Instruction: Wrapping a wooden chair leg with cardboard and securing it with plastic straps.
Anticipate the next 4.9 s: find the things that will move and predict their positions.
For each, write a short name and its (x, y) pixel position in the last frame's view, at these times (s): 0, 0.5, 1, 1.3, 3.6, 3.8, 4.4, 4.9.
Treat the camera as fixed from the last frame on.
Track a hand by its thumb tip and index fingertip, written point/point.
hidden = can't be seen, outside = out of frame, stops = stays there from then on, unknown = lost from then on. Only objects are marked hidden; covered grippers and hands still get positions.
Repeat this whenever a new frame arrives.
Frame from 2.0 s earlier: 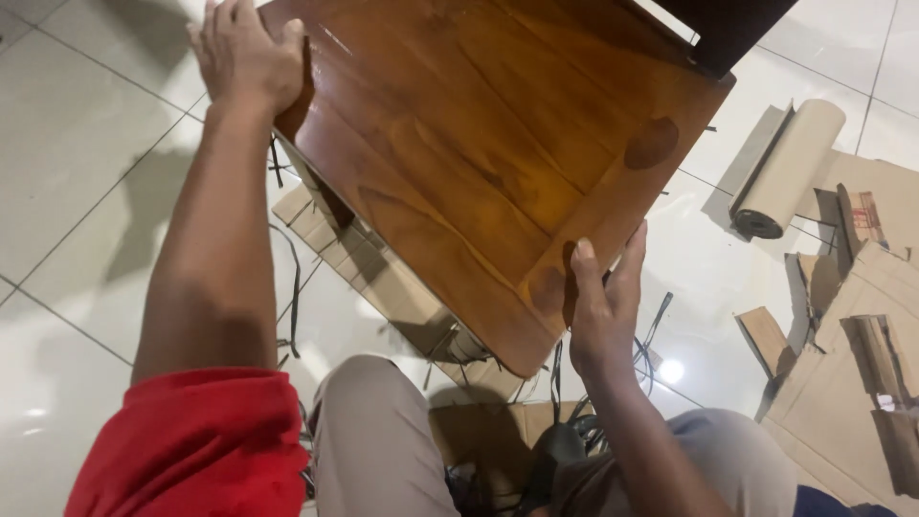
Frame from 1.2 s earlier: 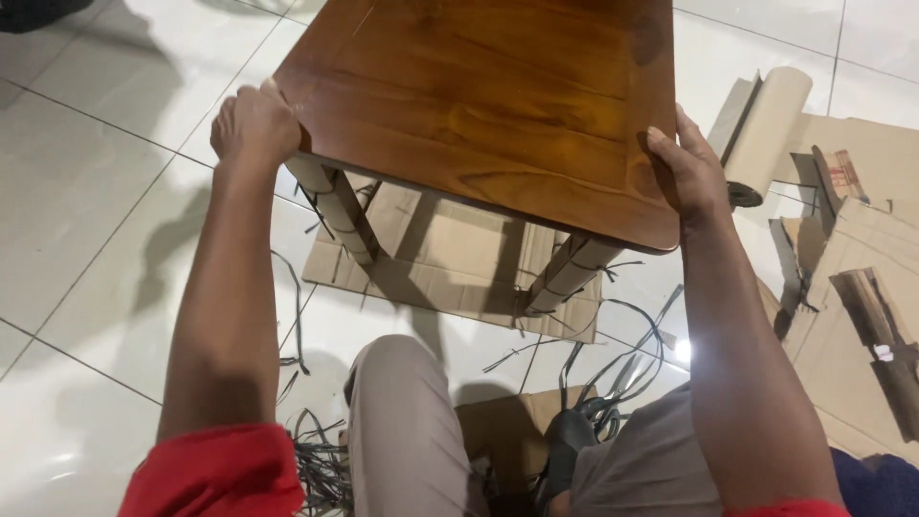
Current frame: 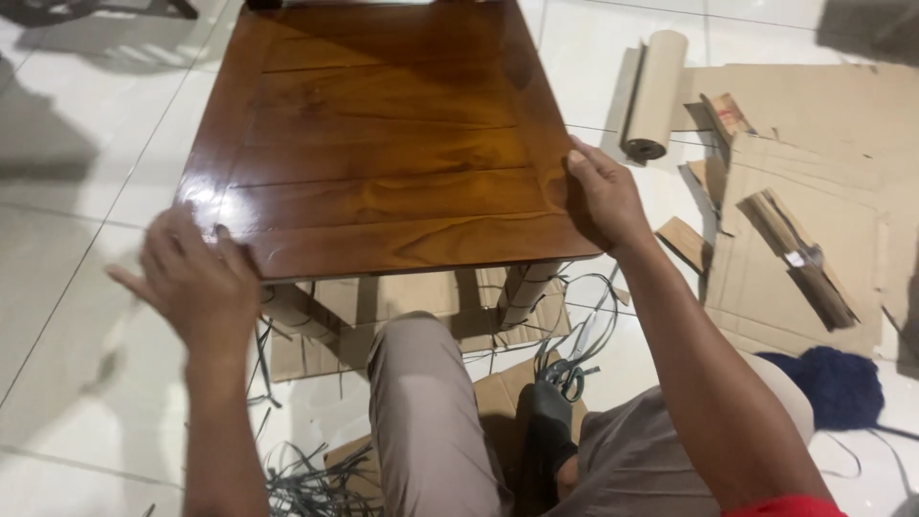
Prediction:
left hand: (218, 228)/(201, 217) (591, 330)/(595, 329) (601, 349)/(602, 349) (577, 354)/(576, 352) unknown
right hand: (573, 158)/(565, 138) (616, 254)/(611, 214) (733, 370)/(722, 345) (759, 371)/(744, 342) (458, 434)/(450, 447) (458, 450)/(457, 468) (637, 451)/(633, 438) outside

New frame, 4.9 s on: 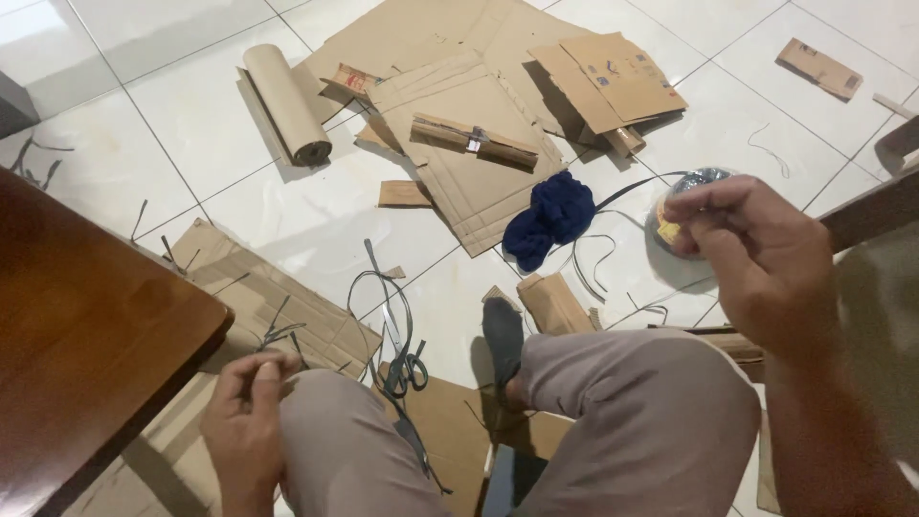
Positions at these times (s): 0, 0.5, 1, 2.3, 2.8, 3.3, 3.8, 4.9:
plain cardboard sheet with folded edges: (510, 57) (510, 57) (510, 57) (510, 57) outside (482, 60) (458, 70) (403, 136)
printed flattened cardboard box: (607, 80) (607, 80) (607, 80) (607, 80) (619, 122) (587, 147) stops
long folded cardboard strip: (623, 139) (623, 139) (623, 139) (623, 139) (611, 155) (555, 154) (543, 156) (548, 205)
left hand: (272, 373)/(280, 362) (451, 225)/(451, 222) (474, 241)/(474, 228) (472, 255)/(485, 230) (471, 311)/(478, 275) (469, 216)/(466, 227) (453, 180)/(454, 178) (385, 248)/(373, 244)
right hand: (697, 228)/(681, 212) (619, 206)/(617, 199) (592, 198)/(592, 197) (589, 153)/(584, 150) (566, 137)/(560, 132) (512, 192)/(502, 196) (499, 215)/(485, 236) (467, 264)/(467, 286)

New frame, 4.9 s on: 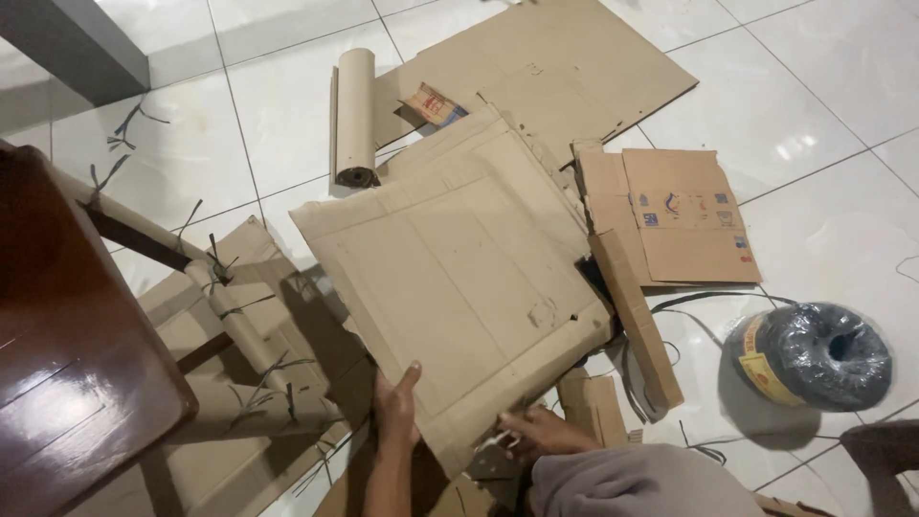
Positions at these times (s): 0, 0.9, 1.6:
plain cardboard sheet with folded edges: (459, 280) (407, 320) (286, 371)
left hand: (415, 370)/(405, 352) (328, 490)/(328, 451) outside
right hand: (508, 410)/(502, 434) (566, 348)/(558, 349) (513, 339)/(500, 338)

